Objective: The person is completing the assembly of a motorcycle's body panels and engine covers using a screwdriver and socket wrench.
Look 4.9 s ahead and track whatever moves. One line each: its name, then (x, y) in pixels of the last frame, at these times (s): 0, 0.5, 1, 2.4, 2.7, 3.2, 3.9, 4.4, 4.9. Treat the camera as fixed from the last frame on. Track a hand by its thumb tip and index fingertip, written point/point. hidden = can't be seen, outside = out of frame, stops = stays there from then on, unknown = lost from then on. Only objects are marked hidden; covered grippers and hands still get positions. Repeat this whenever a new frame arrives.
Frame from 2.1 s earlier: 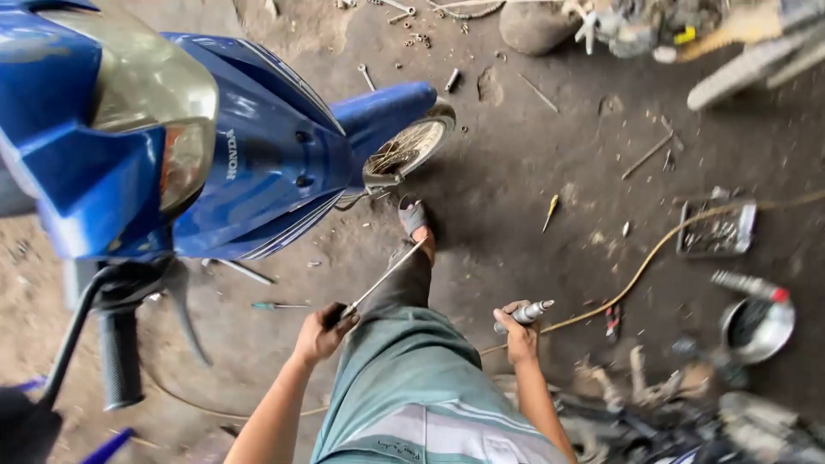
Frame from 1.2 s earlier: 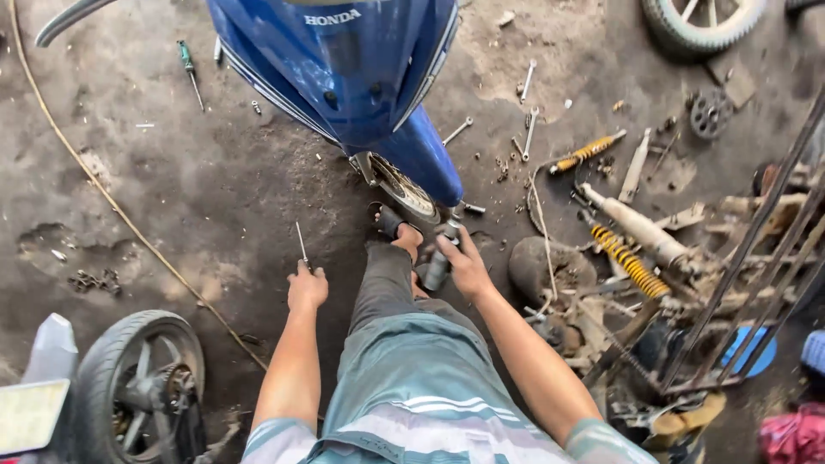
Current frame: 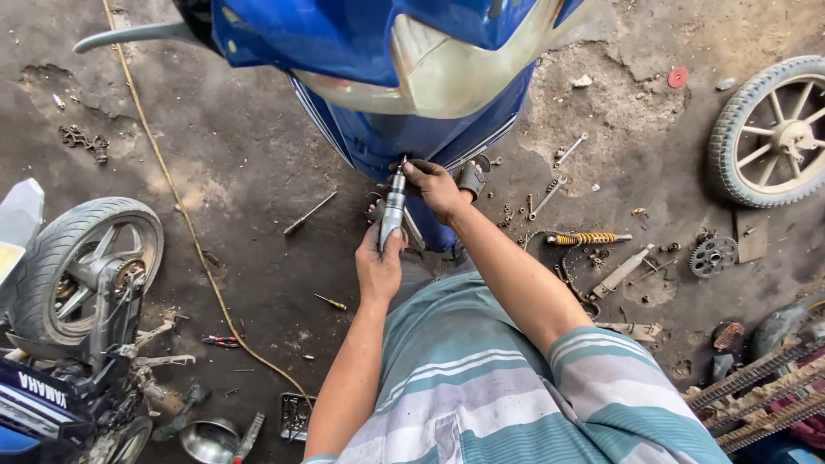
left hand: (397, 230)/(389, 222) (398, 242)/(377, 224) (401, 245)/(402, 241) (416, 236)/(372, 217) (412, 234)/(371, 217) (363, 222)/(404, 252) (404, 238)/(368, 222) (356, 230)/(389, 245) (376, 239)/(366, 225)
right hand: (396, 162)/(394, 160) (385, 198)/(372, 197) (353, 201)/(375, 213) (395, 195)/(397, 187) (395, 193)/(398, 186) (380, 197)/(380, 180) (388, 198)/(392, 183) (377, 195)/(382, 179) (389, 190)/(391, 181)

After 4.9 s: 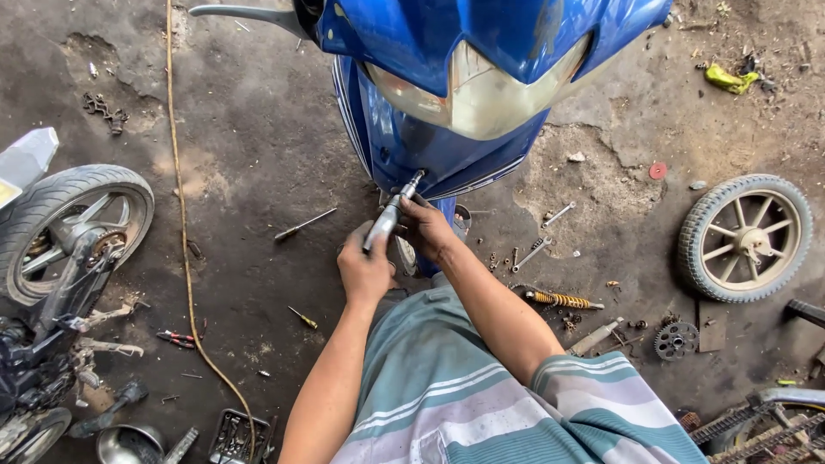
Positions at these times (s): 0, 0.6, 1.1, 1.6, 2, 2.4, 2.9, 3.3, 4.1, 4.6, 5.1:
silver impact driver: (389, 217) (397, 216) (396, 216) (352, 206) (363, 199) (366, 199) (363, 197) (366, 179) (360, 190) stops
left hand: (377, 235)/(369, 222) (393, 236)/(379, 221) (396, 230)/(381, 218) (349, 221)/(341, 209) (365, 215)/(353, 199) (364, 219)/(352, 198) (361, 218)/(350, 198) (360, 222)/(348, 199) (361, 209)/(348, 214) (342, 194)/(361, 217) (339, 195)/(362, 222)
right hand: (396, 196)/(397, 192) (428, 175)/(413, 177) (422, 167)/(414, 174) (389, 203)/(388, 186) (376, 166)/(368, 161) (380, 165)/(374, 161) (378, 165)/(373, 162) (359, 172)/(351, 179) (363, 176)/(356, 182) (361, 174)/(350, 183) (361, 187)/(361, 186)

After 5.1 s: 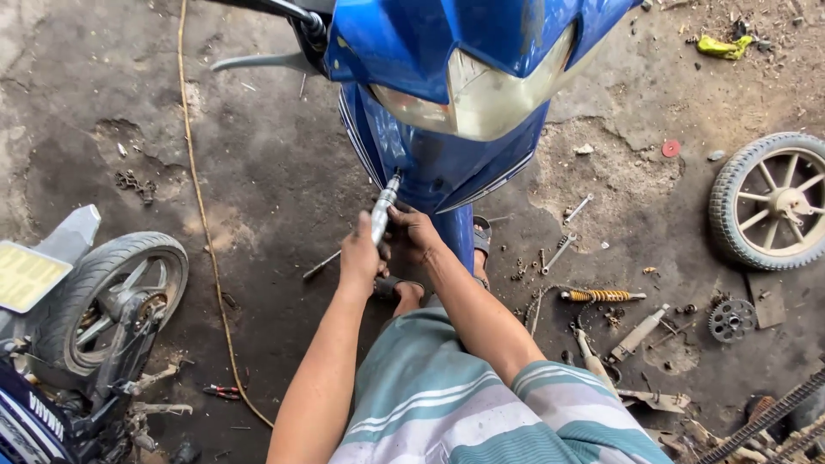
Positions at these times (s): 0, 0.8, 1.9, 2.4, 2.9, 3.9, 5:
left hand: (363, 214)/(388, 238) (391, 240)/(367, 215) (385, 232)/(368, 219) (394, 231)/(370, 229) (356, 225)/(390, 235) (349, 222)/(374, 236) (360, 211)/(380, 234)
right hand: (382, 204)/(381, 204) (378, 208)/(378, 205) (379, 199)/(377, 197) (384, 208)/(383, 201) (369, 203)/(367, 194) (377, 200)/(377, 196) (399, 175)/(390, 178)

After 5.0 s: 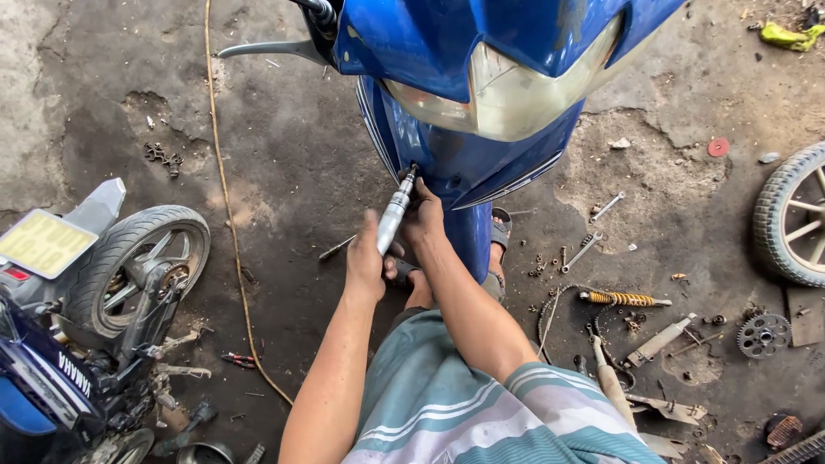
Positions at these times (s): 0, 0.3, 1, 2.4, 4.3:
silver impact driver: (394, 214) (392, 218) (378, 227) (380, 249) outside
long screwdriver with dark olive handle: (338, 247) (338, 247) (338, 247) (338, 247) (650, 136)
left hand: (372, 210)/(392, 235) (367, 220)/(391, 243) (358, 242)/(370, 253) (372, 248)/(363, 235) (652, 161)/(657, 138)
right hand: (416, 172)/(407, 174) (409, 175)/(404, 172) (418, 166)/(404, 172) (413, 250)/(420, 249) outside/(805, 318)

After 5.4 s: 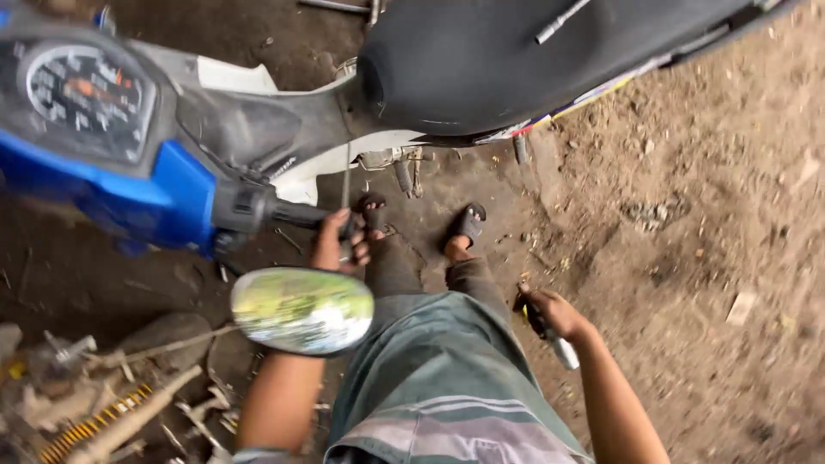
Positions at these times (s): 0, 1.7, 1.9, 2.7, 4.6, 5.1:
silver impact driver: (557, 343) hidden hidden (354, 203) stops
long screwdriver with dark olive handle: (346, 193) hidden hidden (282, 155) (270, 122) (288, 139)
right hand: (524, 287)/(521, 308) (334, 217)/(340, 203) (304, 240)/(308, 231) (194, 172)/(199, 166) (298, 97)/(293, 84) (304, 127)/(283, 121)

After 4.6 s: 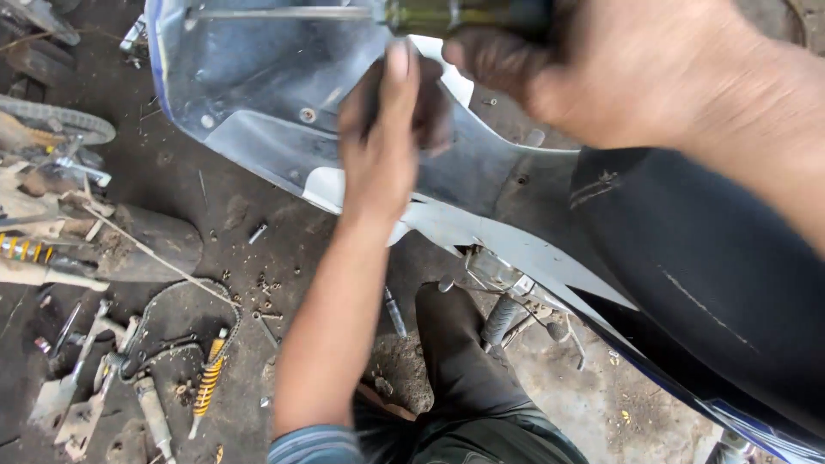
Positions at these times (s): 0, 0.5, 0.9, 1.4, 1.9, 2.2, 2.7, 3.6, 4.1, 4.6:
long screwdriver with dark olive handle: (374, 14) (356, 35) (333, 47) (351, 60) (362, 45) (365, 50) (365, 51) (375, 59) (379, 56) (372, 65)
left hand: (389, 63)/(413, 106) (220, 50)/outside (199, 42)/outside (350, 40)/(382, 56) (336, 33)/(364, 32) (338, 47)/(344, 15) (335, 45)/(339, 22) (317, 36)/(338, 21) (324, 35)/(344, 12) (325, 42)/(348, 29)
right hand: (471, 54)/(485, 32) (427, 84)/(403, 47) (423, 56)/(380, 51) (430, 116)/(454, 133) (484, 95)/(476, 30) (440, 72)/(463, 92) (420, 73)/(437, 47) (431, 79)/(433, 67) (452, 84)/(443, 57) (444, 118)/(441, 56)

